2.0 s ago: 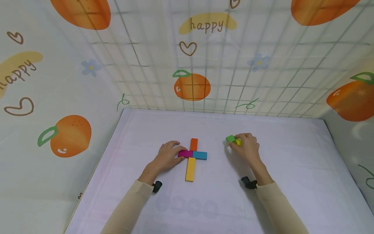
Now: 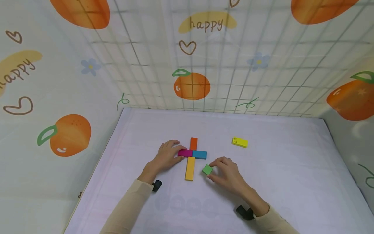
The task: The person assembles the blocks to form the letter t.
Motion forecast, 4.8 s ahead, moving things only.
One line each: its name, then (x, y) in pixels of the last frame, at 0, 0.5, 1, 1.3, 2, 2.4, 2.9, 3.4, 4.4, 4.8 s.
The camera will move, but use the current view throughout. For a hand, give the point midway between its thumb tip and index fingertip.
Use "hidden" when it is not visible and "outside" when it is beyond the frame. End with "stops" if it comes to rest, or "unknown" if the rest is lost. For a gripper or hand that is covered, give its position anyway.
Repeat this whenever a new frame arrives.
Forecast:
green square block: (207, 170) (201, 178) (198, 185) (197, 186) (195, 188) (194, 187) stops
right hand: (207, 173) (202, 180) (199, 186) (197, 187) (195, 189) (193, 190) (192, 189) (191, 189) (195, 186) (203, 179)

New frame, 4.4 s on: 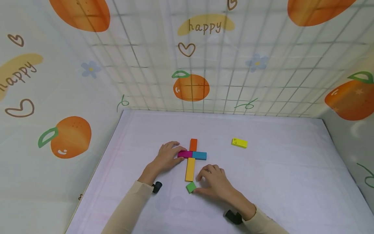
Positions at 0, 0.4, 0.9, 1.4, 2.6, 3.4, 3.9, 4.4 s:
right hand: (195, 187) (202, 180) (218, 165) (227, 159) (239, 141) (239, 143) (239, 144) (236, 149)

